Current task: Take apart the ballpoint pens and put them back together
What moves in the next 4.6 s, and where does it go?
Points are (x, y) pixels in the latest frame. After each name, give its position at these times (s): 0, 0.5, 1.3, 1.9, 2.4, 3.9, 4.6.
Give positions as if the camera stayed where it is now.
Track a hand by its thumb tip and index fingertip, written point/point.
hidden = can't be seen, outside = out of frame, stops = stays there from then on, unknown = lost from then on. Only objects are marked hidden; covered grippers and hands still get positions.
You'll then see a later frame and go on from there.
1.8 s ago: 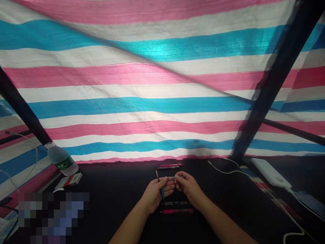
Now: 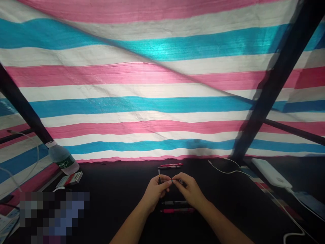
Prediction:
blue ballpoint pen: (172, 180) (160, 185) (172, 179) (172, 179) (172, 179) (173, 176) (168, 180)
left hand: (172, 181)/(171, 181) (165, 174)/(164, 173) (171, 178)/(171, 179) (170, 177)/(170, 180) (170, 177)/(170, 179) (169, 176)/(168, 178) (168, 176)/(168, 176)
right hand: (174, 181)/(171, 182) (181, 171)/(178, 170) (174, 178)/(173, 179) (176, 176)/(175, 177) (174, 178)/(173, 179) (185, 169)/(180, 174) (169, 186)/(168, 183)

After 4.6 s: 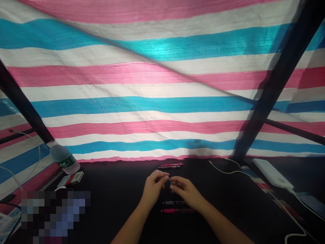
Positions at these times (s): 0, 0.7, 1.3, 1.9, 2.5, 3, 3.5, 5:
blue ballpoint pen: (169, 180) (165, 173) (171, 182) (170, 180) (159, 171) (156, 171) (162, 177) (158, 175)
left hand: (169, 177)/(169, 176) (166, 178)/(170, 169) (171, 184)/(173, 182) (172, 182)/(173, 179) (157, 171)/(155, 170) (160, 172)/(160, 168) (168, 177)/(169, 177) (166, 172)/(166, 171)
right hand: (170, 186)/(168, 183) (185, 170)/(190, 184) (175, 183)/(171, 182) (171, 185)/(170, 188) (173, 182)/(171, 182) stops

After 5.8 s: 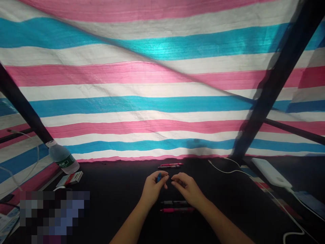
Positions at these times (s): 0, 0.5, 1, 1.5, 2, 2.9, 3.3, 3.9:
blue ballpoint pen: (160, 177) (169, 175) (169, 177) (170, 181) (171, 180) (172, 176) (172, 178) (170, 181)
left hand: (168, 176)/(168, 175) (162, 171)/(167, 170) (166, 176)/(167, 175) (168, 181)/(170, 181) (171, 183)/(173, 181) (168, 179)/(170, 180) (169, 180)/(171, 180) (168, 183)/(171, 183)
right hand: (172, 182)/(171, 182) (174, 180)/(172, 180) (174, 181)/(172, 181) (173, 183)/(171, 183) (177, 176)/(174, 178) (182, 171)/(176, 176) (175, 178)/(176, 177) (175, 185)/(169, 184)

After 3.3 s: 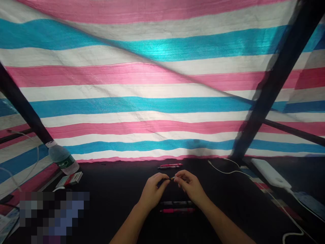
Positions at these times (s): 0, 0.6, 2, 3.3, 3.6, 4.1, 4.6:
blue ballpoint pen: (172, 178) (169, 181) (169, 178) (168, 179) (168, 179) (169, 180) (177, 171)
left hand: (169, 180)/(171, 181) (168, 183)/(170, 183) (168, 179)/(167, 175) (169, 180)/(168, 176) (168, 179)/(167, 176) (169, 181)/(169, 178) (163, 171)/(166, 171)
right hand: (174, 178)/(175, 178) (174, 186)/(169, 184) (173, 180)/(172, 179) (174, 178)/(173, 188) (172, 180)/(171, 181) (175, 177)/(173, 187) (188, 165)/(184, 167)

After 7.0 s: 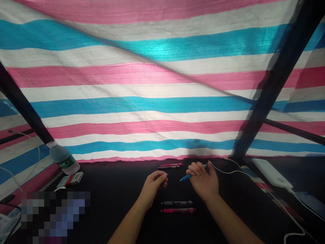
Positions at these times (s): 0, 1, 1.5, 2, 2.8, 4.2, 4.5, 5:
blue ballpoint pen: (193, 173) (175, 175) (172, 190) (173, 197) (172, 203) (177, 203) stops
left hand: (167, 175)/(169, 177) (163, 173)/(163, 174) (162, 188)/(163, 189) (169, 197)/(169, 196) (173, 222)/(172, 206) (164, 179)/(166, 168) (163, 176)/(166, 168) (162, 175)/(164, 177)
right hand: (206, 161)/(206, 172) (178, 176)/(176, 176) (180, 192)/(179, 191) (179, 200)/(177, 199) (181, 227)/(178, 204) (181, 175)/(178, 169) (181, 175)/(178, 170) (179, 178)/(175, 171)

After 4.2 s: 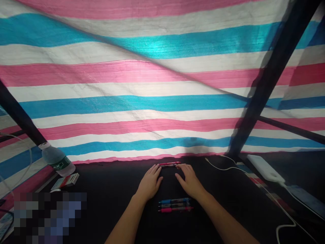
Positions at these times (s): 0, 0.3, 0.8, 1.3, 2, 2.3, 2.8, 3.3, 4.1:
black ballpoint pen: (168, 167) (168, 169) (168, 172) (169, 177) (168, 179) (168, 180) (168, 181) (169, 182) (169, 178)
left hand: (161, 178)/(163, 167) (160, 175)/(163, 167) (159, 174)/(161, 176) (163, 178)/(165, 176) (163, 179)/(163, 183) (166, 182)/(166, 182) (168, 185)/(169, 180) (166, 184)/(167, 185) (164, 180)/(167, 181)
right hand: (178, 174)/(175, 168) (178, 174)/(175, 168) (176, 176)/(172, 170) (174, 175)/(176, 184) (172, 178)/(172, 185) (172, 179)/(172, 185) (171, 181)/(170, 185) (171, 182)/(168, 183) (172, 178)/(170, 177)

